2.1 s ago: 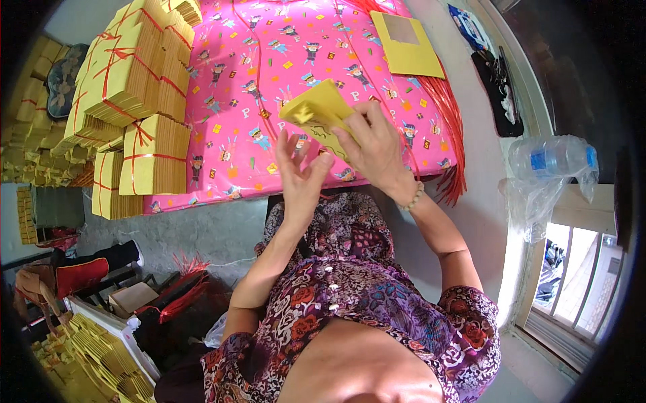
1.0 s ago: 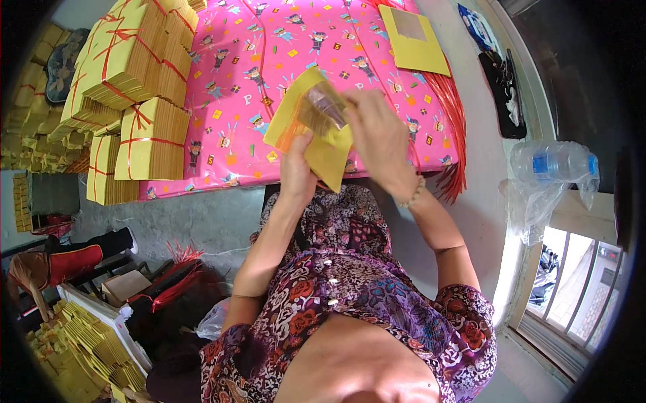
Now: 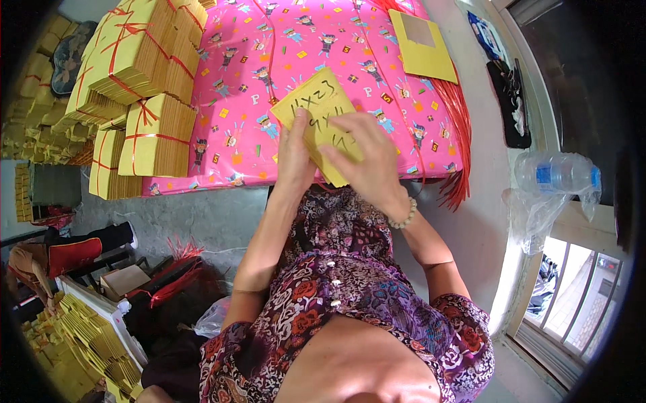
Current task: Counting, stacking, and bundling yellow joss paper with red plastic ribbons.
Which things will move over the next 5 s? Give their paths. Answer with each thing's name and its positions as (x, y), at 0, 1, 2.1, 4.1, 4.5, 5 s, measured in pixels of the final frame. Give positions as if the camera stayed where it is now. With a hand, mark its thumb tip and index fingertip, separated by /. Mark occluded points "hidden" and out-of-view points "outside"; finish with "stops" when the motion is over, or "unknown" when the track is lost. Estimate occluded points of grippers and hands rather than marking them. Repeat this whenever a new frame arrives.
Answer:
small stack of yellow paper with handwritten numbers: (319, 125) (338, 129) (335, 106) (356, 125) (346, 120) (340, 122)
left hand: (300, 108)/(317, 104) (331, 122)/(321, 99) (323, 95)/(320, 81) (341, 115)/(334, 94) (333, 107)/(324, 86) (327, 124)/(323, 108)
right hand: (332, 146)/(340, 118) (351, 127)/(357, 112) (352, 98)/(349, 86) (391, 91)/(383, 97) (377, 92)/(374, 86) (364, 117)/(385, 71)

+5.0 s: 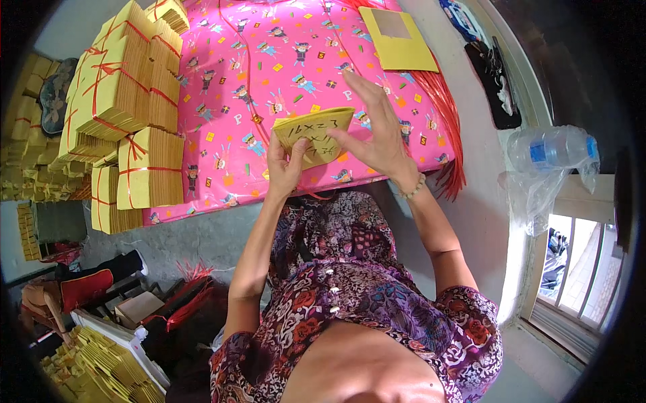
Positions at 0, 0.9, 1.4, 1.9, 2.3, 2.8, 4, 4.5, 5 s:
small stack of yellow paper with handwritten numbers: (315, 136) (310, 139) (315, 142) (317, 124) (316, 121) (314, 127) (313, 136) (308, 127) (303, 126)
left hand: (302, 140)/(296, 124) (299, 142)/(293, 128) (304, 133)/(297, 116) (308, 113)/(311, 107) (307, 110)/(310, 105) (306, 120)/(298, 103) (305, 126)/(293, 108) (298, 117)/(293, 108) (290, 116)/(288, 108)
right hand: (331, 131)/(344, 81) (332, 144)/(337, 99) (333, 133)/(329, 123) (327, 110)/(320, 110) (326, 107)/(319, 109) (335, 106)/(322, 112) (336, 131)/(329, 142) (330, 126)/(326, 142) (328, 133)/(326, 149)

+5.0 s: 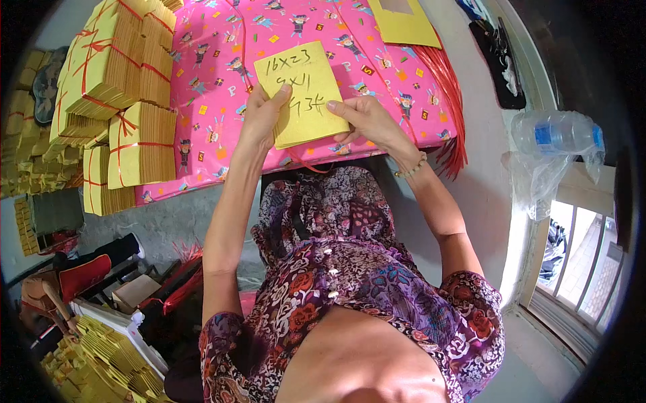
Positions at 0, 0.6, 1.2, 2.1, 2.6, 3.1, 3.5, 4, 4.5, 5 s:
small stack of yellow paper with handwritten numbers: (302, 94) (299, 89) (310, 97) (312, 183) (349, 85) (361, 50) (363, 36) (375, 29) (377, 46) (377, 46)
left hand: (288, 83)/(285, 76) (286, 79)/(283, 71) (298, 88)/(287, 67) (318, 153)/(320, 127) (320, 71)/(305, 50) (326, 29)/(329, 17) (347, 49)/(354, 21) (373, 50)/(367, 17) (368, 40)/(357, 1) (52, 204)/(35, 160)
right hand: (330, 102)/(327, 120) (335, 106)/(333, 125) (341, 97)/(330, 100) (348, 151)/(339, 151) (383, 76)/(377, 77) (387, 39)/(394, 40) (392, 23)/(400, 24) (376, 26)/(374, 3) (372, 31)/outside (114, 81)/(104, 37)

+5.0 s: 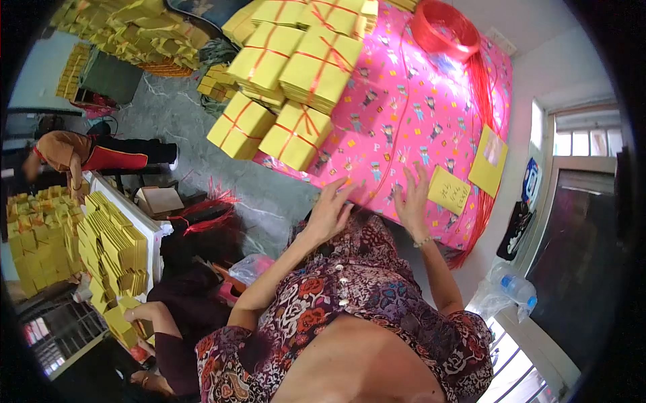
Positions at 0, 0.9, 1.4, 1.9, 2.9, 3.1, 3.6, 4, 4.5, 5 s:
large ribbon-tied bundle of gold-foil joss paper: (242, 22) (242, 22) (242, 22) (242, 22) (242, 22) (242, 22) (242, 22) (242, 22) (257, 9) (255, 11)
left hand: (350, 206)/(355, 183) (262, 165)/(258, 136) (201, 170)/(201, 150) (142, 152)/(142, 138) (118, 83)/(122, 75) (122, 68)/(126, 61) (132, 32)/(136, 27) (146, 14)/(151, 10) (172, 5)/(177, 2) (172, 5)/(176, 3)
right hand: (399, 188)/(409, 169) (271, 150)/(267, 122) (230, 141)/(232, 119) (163, 139)/(163, 114) (147, 89)/(151, 79) (146, 63)/(149, 58) (165, 14)/(167, 13) outside outside outside

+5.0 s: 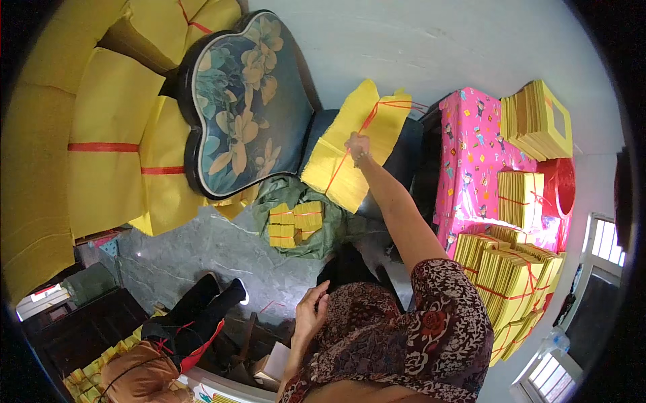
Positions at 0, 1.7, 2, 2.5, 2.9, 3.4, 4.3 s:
large ribbon-tied bundle of gold-foil joss paper: (355, 144) (371, 253) (373, 253) (490, 319) (471, 389) (499, 398) (540, 311)
left hand: (327, 295)/(328, 281) outside outside unknown
right hand: (355, 131)/(352, 137) (404, 385)/(409, 363) (426, 398)/(433, 376) outside outside outside (539, 369)/(541, 363)

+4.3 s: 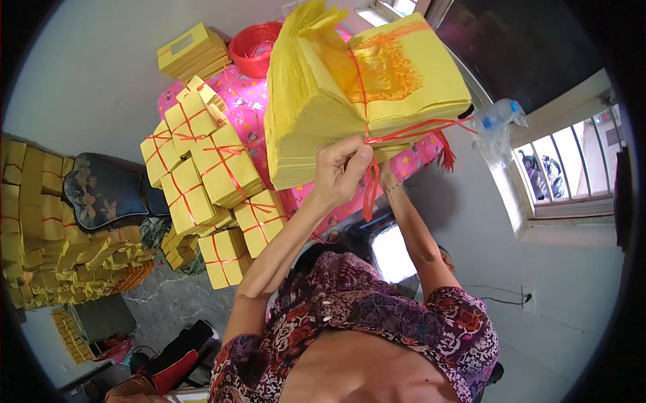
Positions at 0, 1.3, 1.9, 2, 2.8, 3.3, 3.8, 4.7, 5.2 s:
large ribbon-tied bundle of gold-foil joss paper: (353, 96) (287, 70) (283, 59) (284, 61) (288, 90) (294, 67) (288, 58) (257, 41) (260, 43)
left hand: (367, 147)/(360, 167) (356, 61)/(349, 57) (358, 76)/(330, 61) (362, 81)/(332, 61) (236, 92)/(230, 94) (269, 66)/(262, 75) (271, 49)/(262, 57) (238, 38)/(233, 48) (248, 38)/(239, 49)
right hand: (391, 121)/(381, 112) (379, 62)/(370, 66) (335, 55)/(334, 55) (330, 64)/(332, 61) (343, 109)/(338, 112) (337, 84)/(312, 90) (329, 76)/(318, 84) (307, 68)/(298, 73) (307, 74)/(298, 77)

